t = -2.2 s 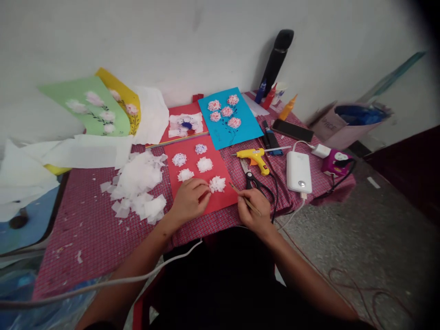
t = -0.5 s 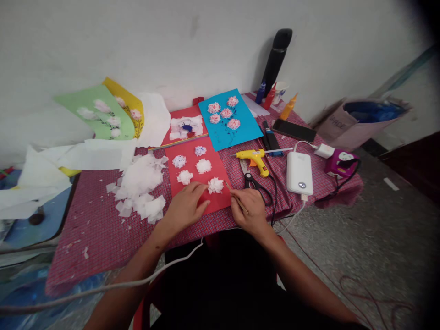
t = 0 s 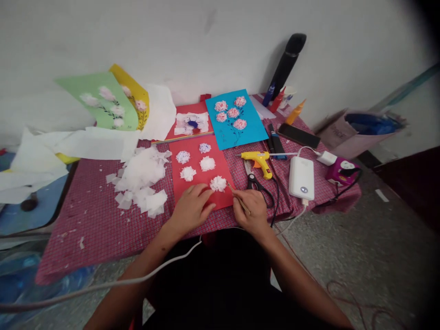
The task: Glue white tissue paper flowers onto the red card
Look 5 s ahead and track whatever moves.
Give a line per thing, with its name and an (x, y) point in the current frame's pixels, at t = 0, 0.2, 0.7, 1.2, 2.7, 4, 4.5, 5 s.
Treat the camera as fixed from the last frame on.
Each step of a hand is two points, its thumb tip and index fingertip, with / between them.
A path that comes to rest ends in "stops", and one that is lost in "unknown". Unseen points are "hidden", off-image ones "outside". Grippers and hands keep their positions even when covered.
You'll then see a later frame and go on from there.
yellow hot glue gun: (261, 159) (261, 159) (261, 159) (261, 159) (288, 200) (232, 210) stops
thin wooden stick tool: (240, 202) (244, 199) (249, 201) (216, 218) (200, 187) (196, 194) stops
left hand: (214, 205)/(214, 193) (212, 204)/(212, 194) (212, 205)/(212, 195) (212, 212)/(218, 215) (196, 191)/(201, 188) (193, 196)/(196, 194) stops
right hand: (236, 201)/(232, 194) (240, 199)/(236, 194) (246, 203)/(241, 198) (216, 229)/(207, 220) (270, 207)/(272, 205) (234, 215)/(234, 212) stops

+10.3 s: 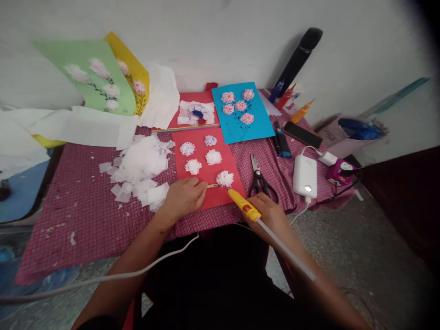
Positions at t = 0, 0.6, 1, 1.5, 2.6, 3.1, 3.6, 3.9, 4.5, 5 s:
yellow hot glue gun: (247, 207) (253, 206) (249, 206) (243, 203) (246, 206) (252, 203) (262, 196) (263, 177) (260, 174) (257, 176)
left hand: (205, 190)/(203, 190) (203, 191)/(204, 189) (203, 193)/(206, 190) (198, 188)/(199, 186) (205, 191)/(203, 191) (204, 191)/(204, 190) (206, 192)/(208, 188) (203, 188)/(205, 183) (198, 186)/(201, 179) (198, 187)/(201, 180)
right hand: (247, 210)/(243, 206) (249, 208)/(247, 205) (246, 208)/(244, 206) (242, 206)/(241, 206) (245, 208)/(244, 207) (251, 205)/(252, 206) (254, 198)/(256, 199) (255, 184)/(258, 193) (252, 182)/(252, 186) (251, 184)/(253, 190)

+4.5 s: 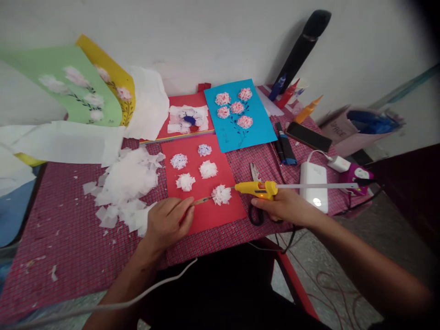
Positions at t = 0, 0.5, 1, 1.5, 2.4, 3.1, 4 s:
yellow hot glue gun: (261, 190) (258, 191) (256, 191) (261, 189) (258, 192) (269, 191) (230, 196)
thin wooden stick tool: (195, 204) (195, 203) (196, 203) (196, 204) (196, 202) (202, 212) (171, 201)
left hand: (189, 208)/(192, 200) (190, 208)/(192, 201) (190, 208)/(193, 201) (191, 208)/(194, 201) (191, 208)/(195, 201) (196, 215)/(201, 208) (167, 206)/(167, 206)
right hand: (251, 201)/(252, 202) (250, 203)/(253, 207) (248, 203)/(254, 209) (252, 200)/(265, 212) (250, 203)/(254, 208) (257, 202)/(272, 215) (219, 208)/(216, 203)

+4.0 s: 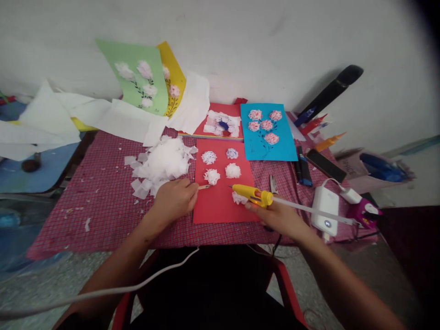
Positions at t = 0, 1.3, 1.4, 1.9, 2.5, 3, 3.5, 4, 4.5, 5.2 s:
yellow hot glue gun: (256, 195) (235, 193) (236, 192) (237, 190) (235, 187) (234, 185) (233, 185) (232, 185) (233, 185) (240, 188)
right hand: (246, 203)/(241, 199) (231, 200)/(233, 203) (230, 200)/(231, 201) (231, 198)/(231, 198) unknown

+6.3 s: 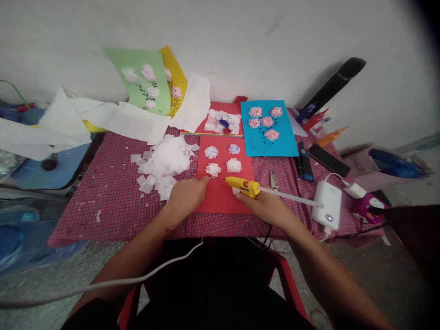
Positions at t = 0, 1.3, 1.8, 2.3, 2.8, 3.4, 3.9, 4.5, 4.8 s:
yellow hot glue gun: (245, 186) (248, 189) (252, 190) (272, 189) (269, 188) (257, 185) (270, 185) (300, 191) (298, 199)
thin wooden stick tool: (206, 179) (204, 184) (202, 185) (206, 180) (207, 181) (207, 181) (202, 180) (219, 177) (219, 184)
left hand: (202, 185)/(205, 181) (200, 188)/(197, 191) (198, 192)/(197, 193) (203, 187)/(201, 186) (204, 186)/(201, 187) (203, 186)/(201, 186) (199, 183)/(201, 180) (214, 182)/(217, 184) (217, 188)/(220, 189)
right hand: (238, 194)/(232, 185) (238, 196)/(231, 184) (241, 196)/(234, 183) (260, 195)/(259, 202) (257, 196)/(253, 193) (247, 191)/(241, 183) (257, 192)/(257, 197) (291, 197)/(288, 207) (293, 206)/(287, 204)

